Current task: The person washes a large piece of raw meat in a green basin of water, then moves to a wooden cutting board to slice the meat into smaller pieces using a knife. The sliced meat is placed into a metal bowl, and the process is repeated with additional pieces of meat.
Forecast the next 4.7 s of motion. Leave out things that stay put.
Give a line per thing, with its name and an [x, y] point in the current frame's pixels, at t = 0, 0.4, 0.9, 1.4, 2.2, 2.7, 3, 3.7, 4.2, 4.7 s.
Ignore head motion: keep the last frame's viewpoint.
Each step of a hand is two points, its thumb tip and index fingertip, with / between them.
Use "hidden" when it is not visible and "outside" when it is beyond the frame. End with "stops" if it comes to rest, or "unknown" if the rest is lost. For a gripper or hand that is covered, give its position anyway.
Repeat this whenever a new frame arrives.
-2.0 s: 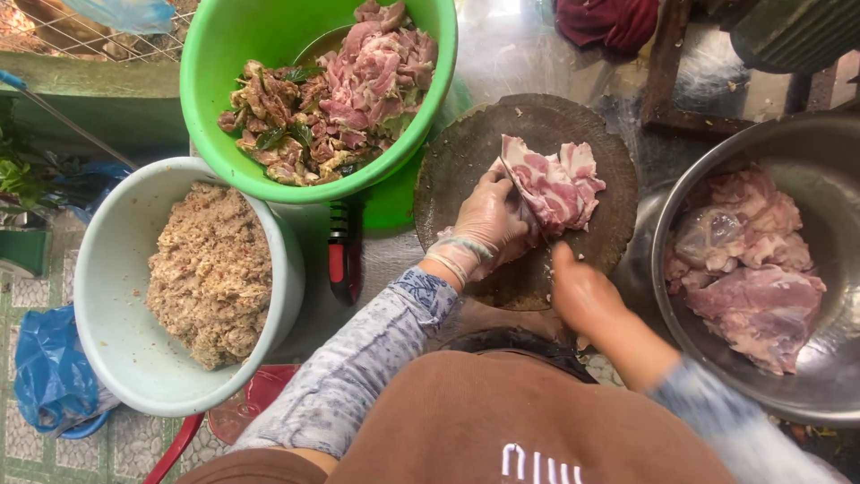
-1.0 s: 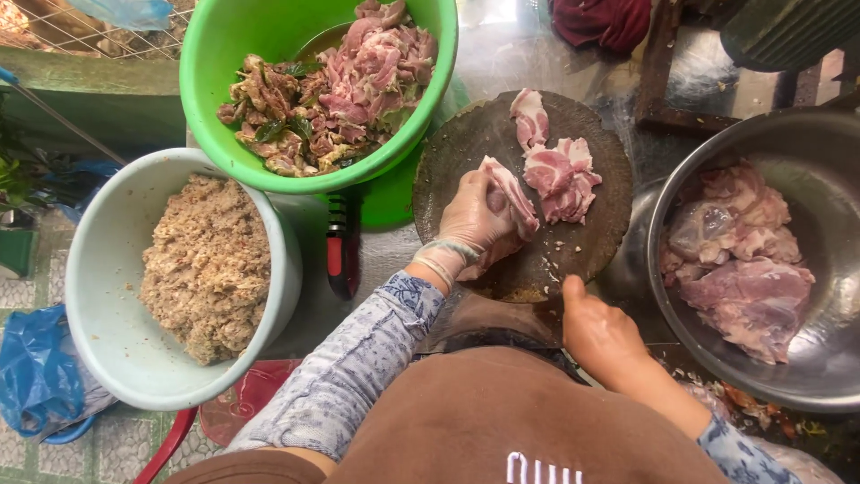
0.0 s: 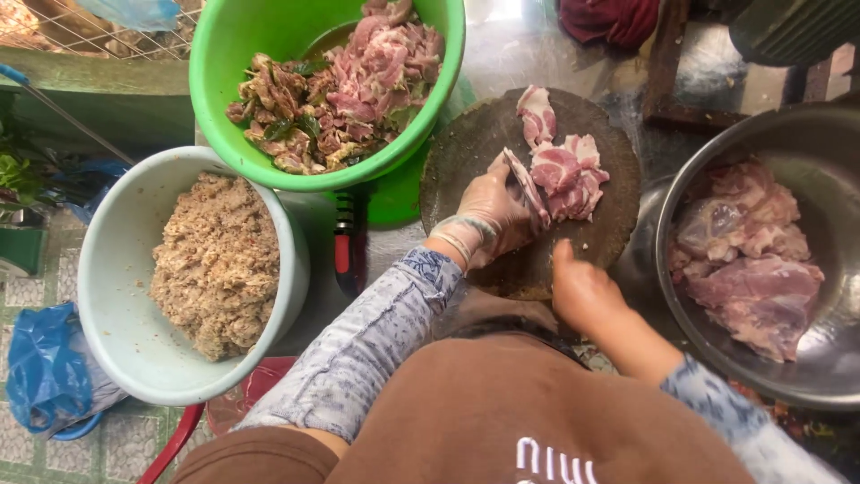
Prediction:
large dark-bladed kitchen knife: [536, 212] [527, 193] [547, 222] [571, 244] [546, 189] [593, 184] [604, 213] [580, 227] [562, 222] [511, 171]
marbled chunk of raw pork: [520, 204] [516, 199] [500, 214] [537, 238] [529, 231] [539, 232] [547, 229] [533, 217] [534, 220] [503, 240]
left hand: [534, 208]/[514, 175] [531, 207]/[510, 175] [514, 210]/[489, 175] [526, 220]/[526, 209] [521, 244]/[518, 222] [531, 251]/[520, 216] [534, 250]/[527, 216] [536, 221]/[524, 215] [533, 225]/[523, 214] [517, 215]/[508, 204]
right hand: [564, 267]/[562, 245] [558, 257]/[556, 236] [577, 282]/[578, 269] [571, 291]/[572, 286] [548, 248]/[548, 240] [596, 245]/[597, 248] [616, 272]/[613, 278] [607, 275]/[612, 288] [585, 272]/[587, 281] [532, 239]/[544, 231]

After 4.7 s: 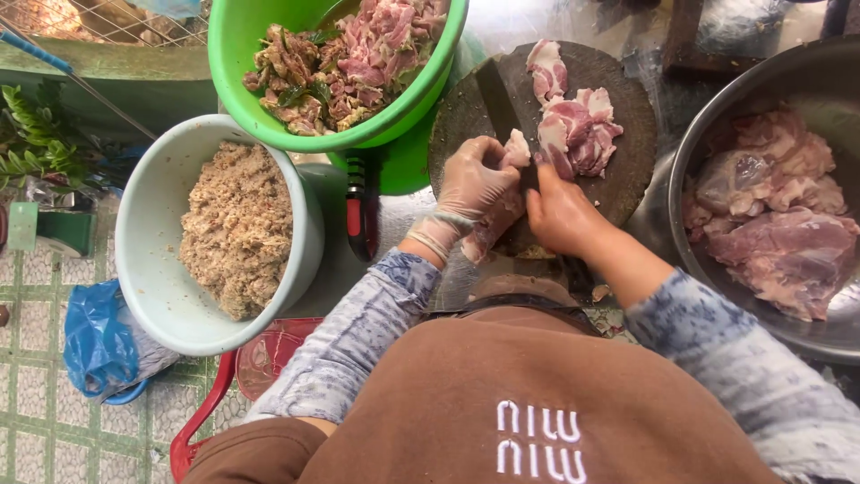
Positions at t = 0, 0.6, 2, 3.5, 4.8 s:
large dark-bladed kitchen knife: [507, 128] [486, 170] [483, 153] [500, 172] [573, 201]
marbled chunk of raw pork: [500, 199] [473, 195] [491, 191] [487, 202] [544, 153]
left hand: [513, 172]/[504, 161] [471, 165]/[456, 151] [473, 143]/[465, 128] [456, 165]/[466, 166] [555, 201]/[540, 168]
right hand: [531, 197]/[544, 188] [507, 216]/[517, 207] [513, 198]/[524, 185] [528, 222]/[540, 215] [609, 273]/[615, 277]

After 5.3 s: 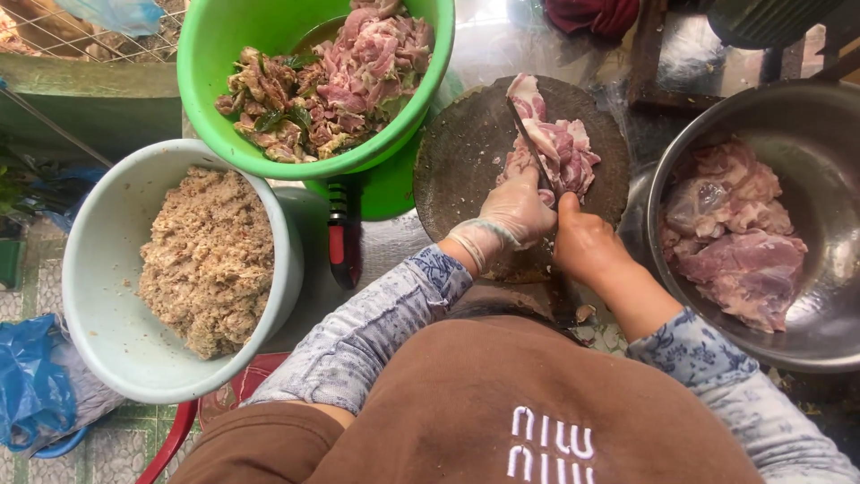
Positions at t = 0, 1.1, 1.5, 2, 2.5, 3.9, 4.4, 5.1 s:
large dark-bladed kitchen knife: [535, 155] [509, 156] [513, 162] [496, 129] [533, 135] [578, 207] [555, 200] [609, 232]
marbled chunk of raw pork: [527, 167] [511, 170] [506, 166] [496, 162] [492, 166] [496, 204] [505, 196] [505, 196]
elongated pale fatty pork trimming: hidden hidden hidden hidden hidden hidden [437, 137] [783, 217]
left hand: [550, 205]/[536, 187] [525, 172]/[510, 153] [519, 171]/[489, 162] [504, 167]/[488, 175] [498, 173]/[493, 169] [489, 147]/[477, 142] [436, 122]/[439, 122] [501, 188]/[545, 180]
right hand: [571, 232]/[573, 215] [541, 220]/[543, 208] [541, 223]/[544, 208] [519, 193]/[520, 172] [581, 168]/[573, 160] [587, 272]/[580, 270] [572, 264]/[570, 265] [615, 295]/[625, 303]

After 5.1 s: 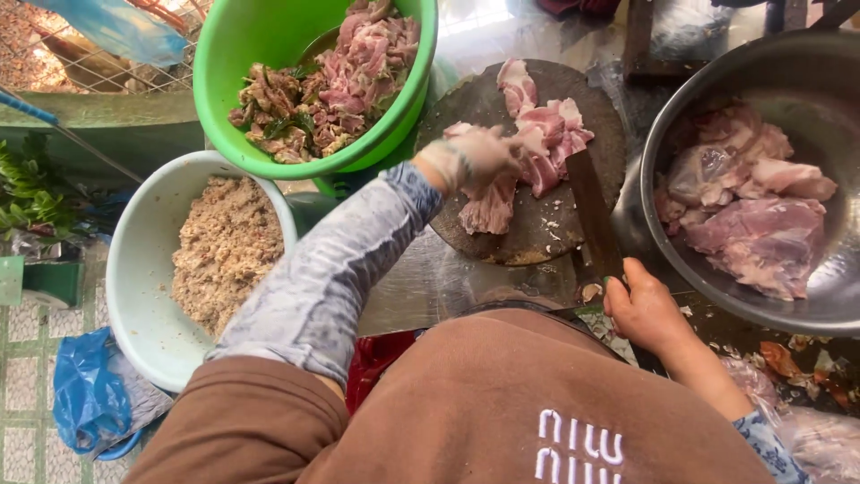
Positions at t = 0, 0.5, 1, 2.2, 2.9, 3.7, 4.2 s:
large dark-bladed kitchen knife: [594, 218] [540, 196] [481, 193] [480, 189] [515, 221] [547, 223] [503, 229]
marbled chunk of raw pork: [489, 196] [478, 180] [481, 214] [465, 224] [463, 220] [467, 241] [477, 209]
small ragged pork fat scrap: hidden hidden hidden [493, 186] [493, 186] [722, 115] [740, 217]
left hand: [482, 184]/[525, 172] [481, 203]/[452, 177] [478, 253]/[473, 219] [481, 208]/[468, 189] [468, 190]/[457, 166] [678, 116]/[681, 71] [473, 207]/[461, 187]
right hand: [605, 279]/[616, 287] [567, 256]/[574, 242] [534, 205]/[522, 196] [514, 229]/[512, 219] [541, 261]/[537, 234] [577, 283]/[577, 243] [545, 290]/[545, 273]

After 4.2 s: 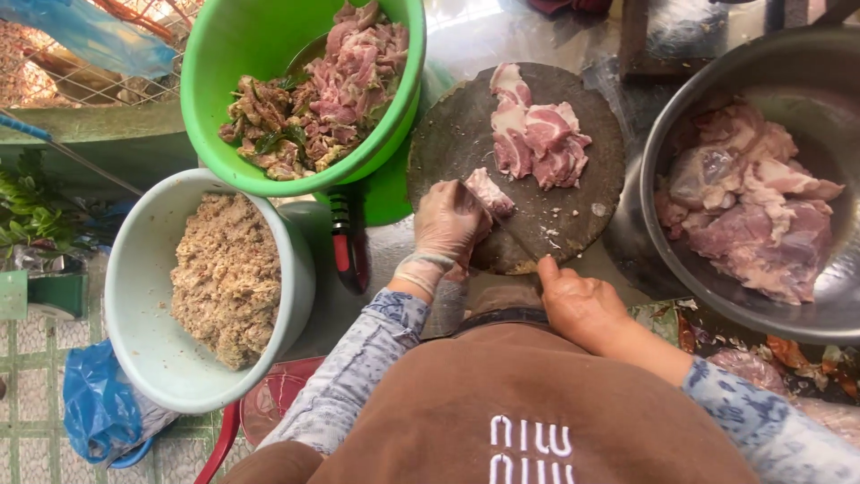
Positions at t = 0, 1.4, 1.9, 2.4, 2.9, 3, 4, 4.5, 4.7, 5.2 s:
large dark-bladed kitchen knife: [507, 229] [509, 224] [505, 215] [513, 194] [461, 185] [466, 189] [488, 227] [490, 221] [472, 204] [510, 224]
left hand: [475, 207]/[461, 186] [484, 210]/[466, 195] [487, 212]/[476, 197] [479, 218]/[461, 194] [477, 224]/[466, 200] [478, 224]/[466, 201] [481, 234]/[452, 205] [481, 239]/[460, 207] [478, 234]/[459, 198] [483, 236]/[440, 195]
right hand: [551, 290]/[551, 273] [553, 278]/[555, 268] [544, 264]/[546, 250] [550, 262]/[554, 253] [504, 229]/[504, 220] [506, 233]/[505, 223] [531, 273]/[531, 262] [534, 268]/[532, 254] [515, 242]/[512, 230] [558, 285]/[565, 277]

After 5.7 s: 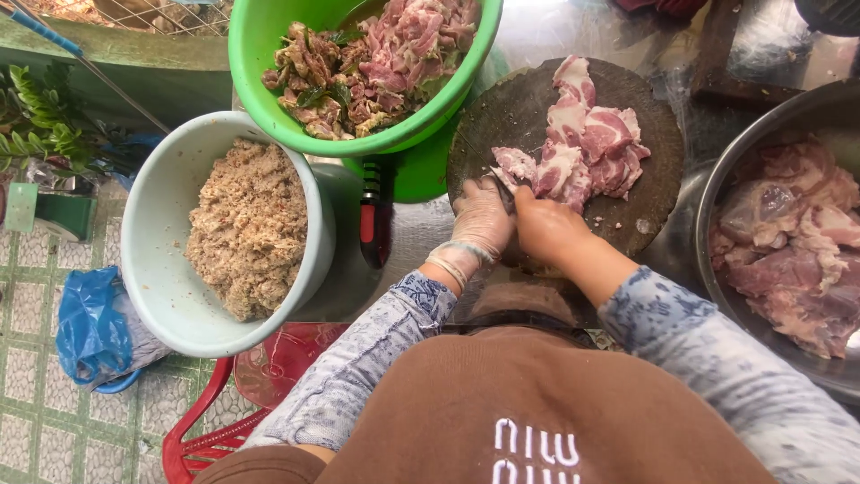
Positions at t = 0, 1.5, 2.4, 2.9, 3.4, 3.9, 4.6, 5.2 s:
large dark-bladed kitchen knife: [500, 186] [531, 239] [481, 162] [497, 184] [520, 205] [539, 238] [507, 182] [532, 238]
marbled chunk of raw pork: [493, 199] [501, 206] [489, 200] [497, 201] [488, 210] [508, 209] stops
left hand: [519, 210]/[488, 181] [522, 220]/[477, 182] [505, 209]/[478, 185] [506, 221]/[482, 186] [486, 220]/[476, 179] [525, 234]/[487, 192] [514, 235]/[499, 193] [514, 239]/[480, 195]
right hand: [534, 222]/[535, 212] [580, 302]/[582, 290] [514, 222]/[523, 207] [541, 246]/[543, 234] [551, 253]/[556, 245] [579, 295]/[580, 282] [538, 238]/[543, 229] [580, 290]/[580, 276]

